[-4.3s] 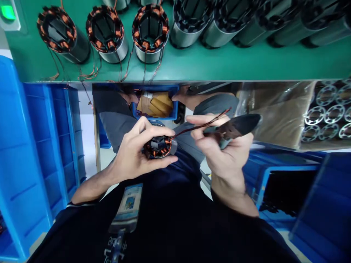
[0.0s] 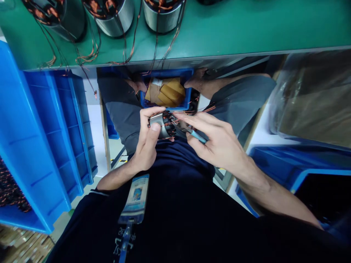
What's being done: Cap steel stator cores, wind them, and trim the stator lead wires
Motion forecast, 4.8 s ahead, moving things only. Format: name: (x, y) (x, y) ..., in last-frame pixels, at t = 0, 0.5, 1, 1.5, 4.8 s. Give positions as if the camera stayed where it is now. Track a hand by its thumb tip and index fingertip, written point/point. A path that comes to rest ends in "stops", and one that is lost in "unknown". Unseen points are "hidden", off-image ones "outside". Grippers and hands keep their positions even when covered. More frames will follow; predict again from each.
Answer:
light-blue-handled wire cutters: (191, 131) (191, 135) (186, 129) (191, 134) (205, 127)
left hand: (155, 125)/(162, 111) (160, 127)/(162, 113) (153, 116)/(149, 119) (163, 124)/(158, 125) unknown
right hand: (187, 133)/(171, 113) (187, 134)/(171, 115) (184, 130)/(170, 108) (188, 134)/(168, 115) (180, 131)/(171, 127)

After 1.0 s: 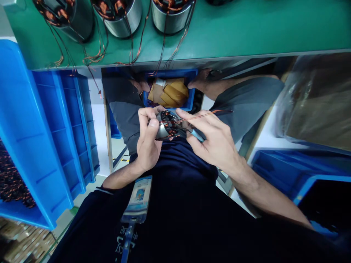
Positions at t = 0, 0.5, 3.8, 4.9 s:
copper-wound steel stator: (65, 15) (65, 15) hidden (148, 114)
light-blue-handled wire cutters: (190, 131) (195, 136) (211, 129) (187, 142)
left hand: (157, 117)/(153, 119) (167, 125)/(162, 126) unknown
right hand: (188, 131)/(174, 109) (192, 135)/(172, 116) (184, 132)/(175, 128) (184, 146)/(175, 142)

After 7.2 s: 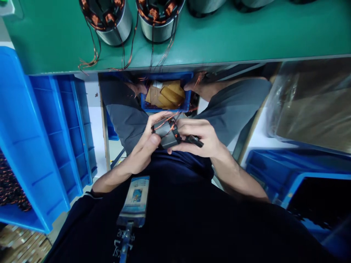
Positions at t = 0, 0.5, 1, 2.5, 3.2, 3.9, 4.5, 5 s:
copper-wound steel stator: (167, 132) (155, 132) (148, 126) (151, 127) (153, 128) (150, 131) outside outside
light-blue-handled wire cutters: (192, 140) (210, 128) (185, 141) (176, 134) (180, 135) (171, 127) (172, 124) (168, 131)
left hand: (155, 141)/(167, 113) (164, 149)/(157, 115) (149, 138)/(149, 110) (149, 129)/(148, 115) (159, 140)/(151, 125) (139, 123)/(140, 126) outside (17, 121)/outside
right hand: (169, 151)/(172, 142) (168, 132)/(167, 132) (183, 142)/(165, 126) (169, 132)/(156, 122) (177, 133)/(159, 113) (165, 129)/(153, 116) (164, 128)/(163, 123) unknown

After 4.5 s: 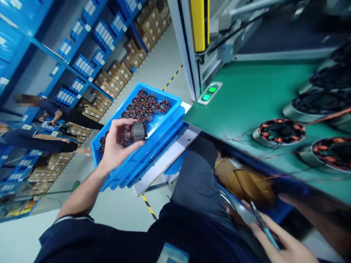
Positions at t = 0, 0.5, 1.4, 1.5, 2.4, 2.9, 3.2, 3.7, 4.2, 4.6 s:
copper-wound steel stator: (133, 133) (156, 119) hidden hidden hidden hidden hidden hidden hidden hidden
copper-wound steel stator: (279, 134) (279, 134) (271, 135) (269, 132) (266, 232) (274, 214) (264, 204) (271, 215) (265, 214) (240, 180)
light-blue-handled wire cutters: (264, 226) (256, 229) (238, 236) (248, 242) outside outside outside outside outside (259, 199)
left hand: (145, 144)/(136, 124) (157, 128)/(161, 115) (288, 151)/(274, 120) (288, 145)/(275, 120) outside/(306, 246) (281, 222)/(267, 211) (271, 214)/(261, 201) (285, 231)/(269, 214) (278, 234)/(264, 216) (244, 178)/(244, 176)

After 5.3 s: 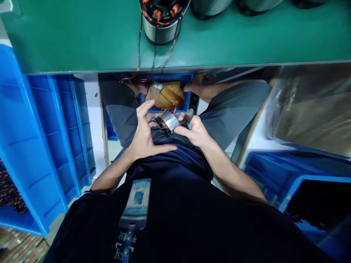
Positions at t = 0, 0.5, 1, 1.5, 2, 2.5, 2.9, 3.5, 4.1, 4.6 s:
copper-wound steel stator: (167, 123) (165, 133) (158, 128) (153, 124) (157, 129) (159, 131) (165, 137) stops
light-blue-handled wire cutters: (188, 119) (192, 143) (216, 135) (204, 136) (193, 147) (187, 139) (194, 148) (195, 144) (187, 140) (190, 145)
left hand: (171, 142)/(158, 105) (158, 145)/(173, 125) (168, 144)/(164, 113) (158, 132)/(157, 112) (162, 142)/(162, 115) (158, 131)/(160, 122) (166, 151)/(167, 123) unknown
right hand: (171, 130)/(176, 129) (168, 154)/(171, 143) (172, 131)/(174, 132) (192, 142)/(185, 124) (192, 147)/(171, 127) (183, 139)/(168, 125) (191, 146)/(172, 130) (192, 147)/(171, 131) (188, 144)/(174, 120) (185, 145)/(169, 127)

